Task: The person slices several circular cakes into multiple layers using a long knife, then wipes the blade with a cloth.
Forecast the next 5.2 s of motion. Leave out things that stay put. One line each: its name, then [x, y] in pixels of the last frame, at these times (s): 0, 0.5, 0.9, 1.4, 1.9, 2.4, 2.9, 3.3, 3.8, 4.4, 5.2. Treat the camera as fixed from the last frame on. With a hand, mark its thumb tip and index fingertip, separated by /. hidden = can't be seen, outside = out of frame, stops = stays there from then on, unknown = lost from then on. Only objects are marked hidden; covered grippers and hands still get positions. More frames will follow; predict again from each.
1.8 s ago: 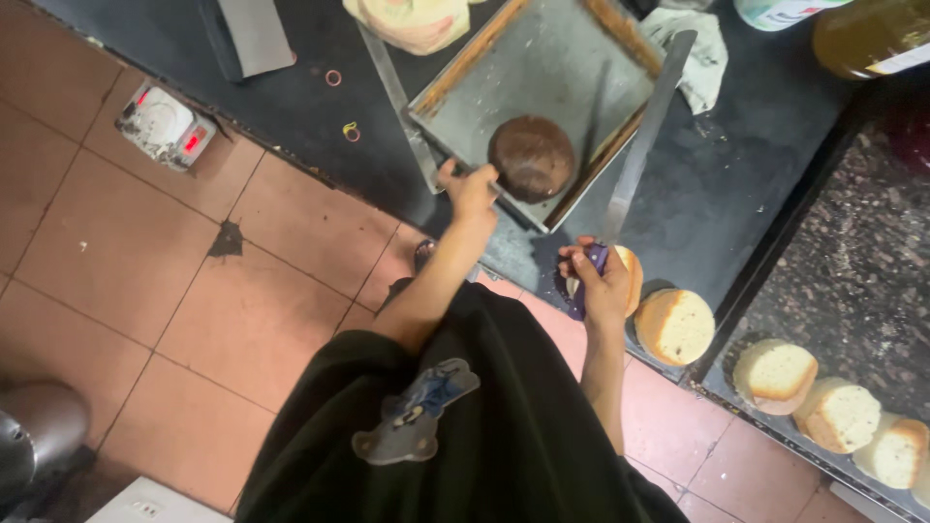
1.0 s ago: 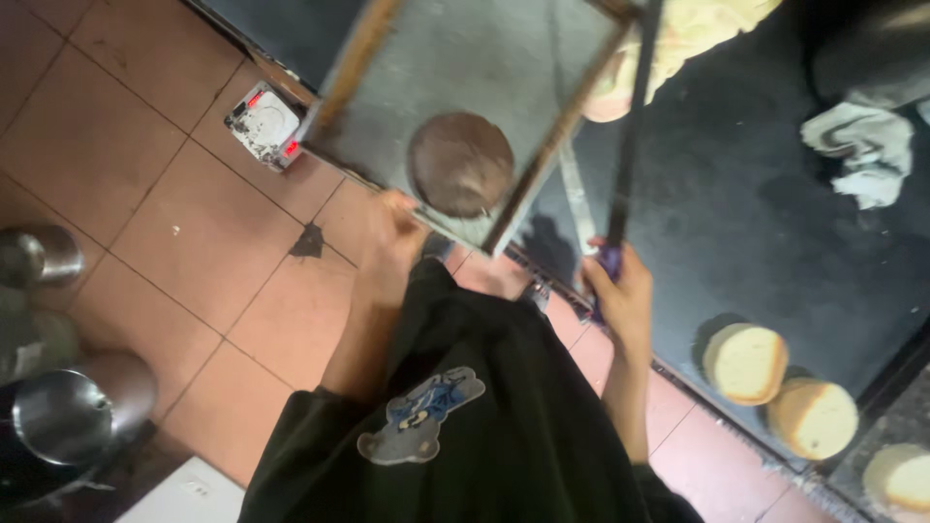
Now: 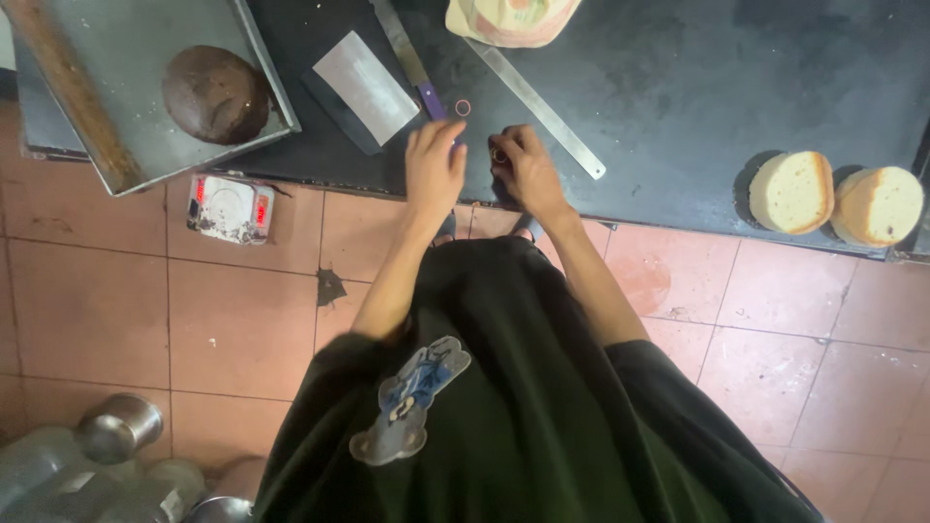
long knife with purple handle: [403, 48] [403, 48] [403, 48] [403, 48] [403, 48] [403, 48] [403, 48] [403, 48] [403, 48] [403, 48] [577, 80]
steel ruler: [535, 105] [535, 105] [535, 105] [535, 105] [535, 105] [498, 101] [507, 119] stops
pale wiping cloth: outside outside outside outside outside outside outside outside [629, 23] [621, 32] [621, 32]
left hand: [459, 147]/[458, 123] [483, 124]/[484, 122] [579, 177]/[577, 174] [634, 321]/[642, 319] [639, 253]/[652, 238] [563, 180]/[554, 182] [695, 121]/[688, 123] [701, 102]/[697, 96] [721, 105]/[721, 73] [654, 90]/[655, 52] [705, 237]/[704, 204]
right hand: [499, 166]/[500, 141] [524, 152]/[525, 154] [570, 188]/[569, 182] [638, 347]/[633, 347] [651, 302]/[658, 289] [660, 197]/[662, 184] [763, 15]/outside outside [685, 67]/[656, 58] [700, 145]/[707, 113] [745, 222]/[721, 195]

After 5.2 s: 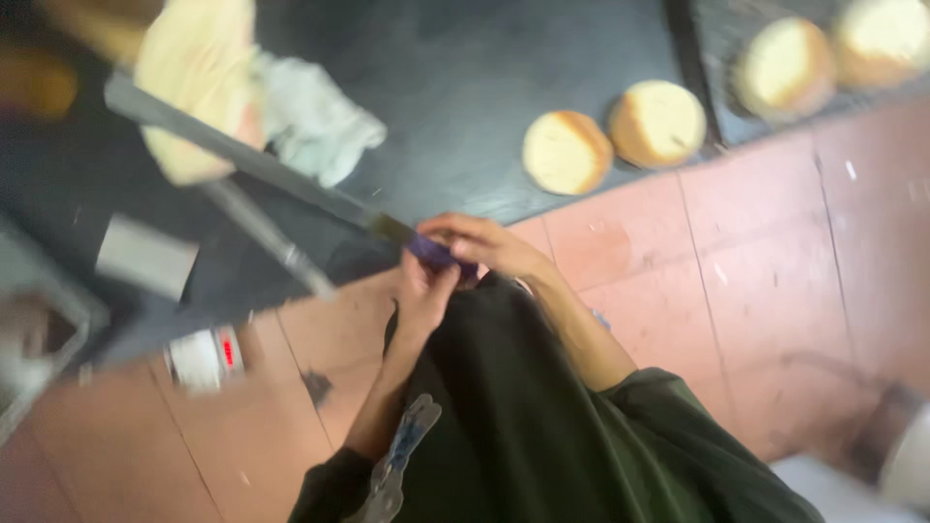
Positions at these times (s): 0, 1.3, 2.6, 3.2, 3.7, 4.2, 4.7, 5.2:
long knife with purple handle: [291, 182] outside outside outside outside outside outside outside
left hand: [455, 263]/[440, 234] outside outside outside outside outside outside outside
right hand: [454, 247]/[431, 229] outside outside outside outside outside outside outside

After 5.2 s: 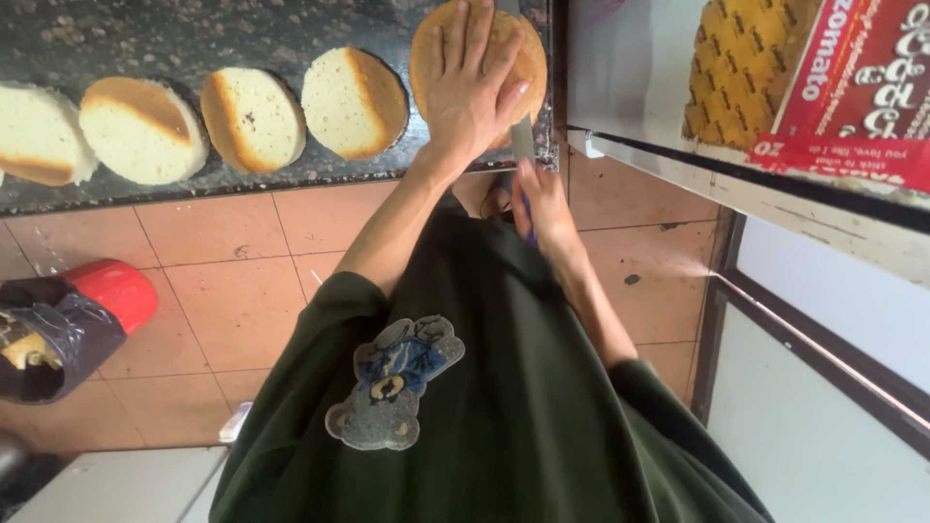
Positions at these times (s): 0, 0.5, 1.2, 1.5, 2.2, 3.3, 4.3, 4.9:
long knife with purple handle: [520, 116] [500, 138] [481, 155] [464, 140] [490, 175] [75, 235] outside outside
large round sponge cake: [478, 70] [476, 72] [476, 76] [476, 76] [477, 76] [480, 49] stops
thin sponge cake crust slice: hidden hidden hidden hidden hidden [208, 126] [73, 268] outside
left hand: [524, 87]/[518, 30] [527, 88]/[518, 36] [527, 90]/[520, 32] [527, 89]/[520, 36] [528, 85]/[523, 32] [18, 309]/[20, 257] outside outside
right hand: [524, 165]/[518, 199] [505, 185]/[503, 212] [487, 189]/[489, 213] [481, 195]/[484, 219] [520, 225]/[520, 244] [185, 287]/[200, 281] outside outside

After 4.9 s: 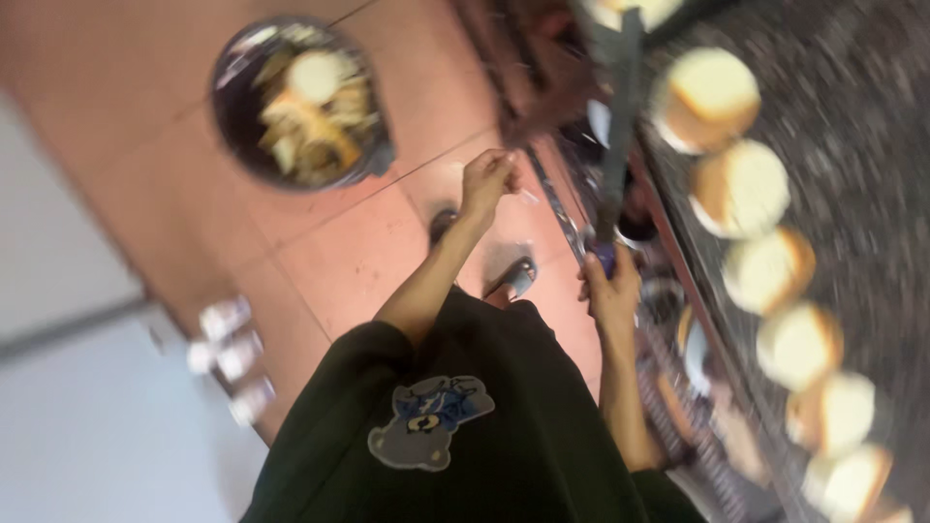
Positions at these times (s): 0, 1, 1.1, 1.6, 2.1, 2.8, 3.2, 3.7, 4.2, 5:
long knife with purple handle: [619, 145] outside outside outside outside outside outside outside outside outside
left hand: [507, 158]/[508, 165] outside outside outside outside outside outside outside outside outside
right hand: [586, 257]/[588, 256] outside outside outside outside outside outside outside outside outside

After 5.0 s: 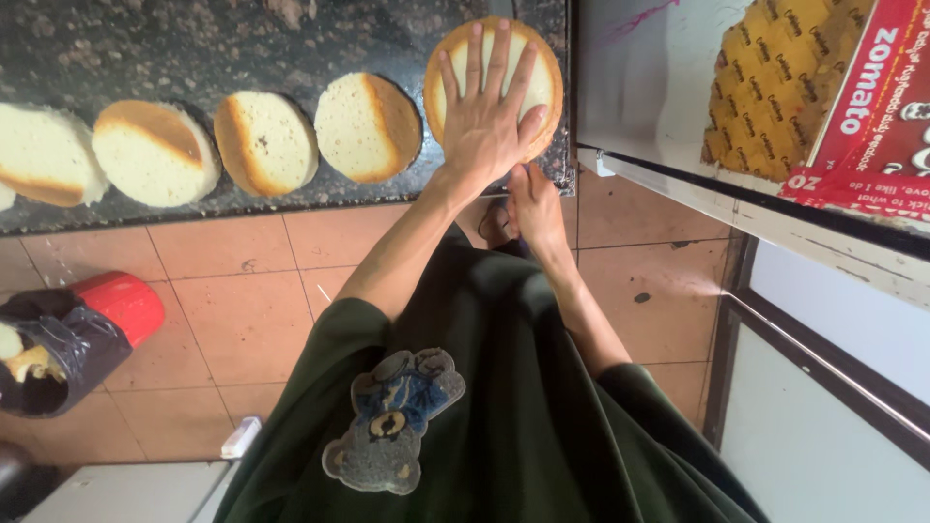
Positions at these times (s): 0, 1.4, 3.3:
long knife with purple handle: [514, 80] [456, 97] [581, 137]
left hand: [545, 108]/[531, 44] [546, 110]/[534, 47] [474, 20]/outside
right hand: [521, 175]/[515, 199] [481, 194]/[478, 214] [565, 213]/[550, 225]

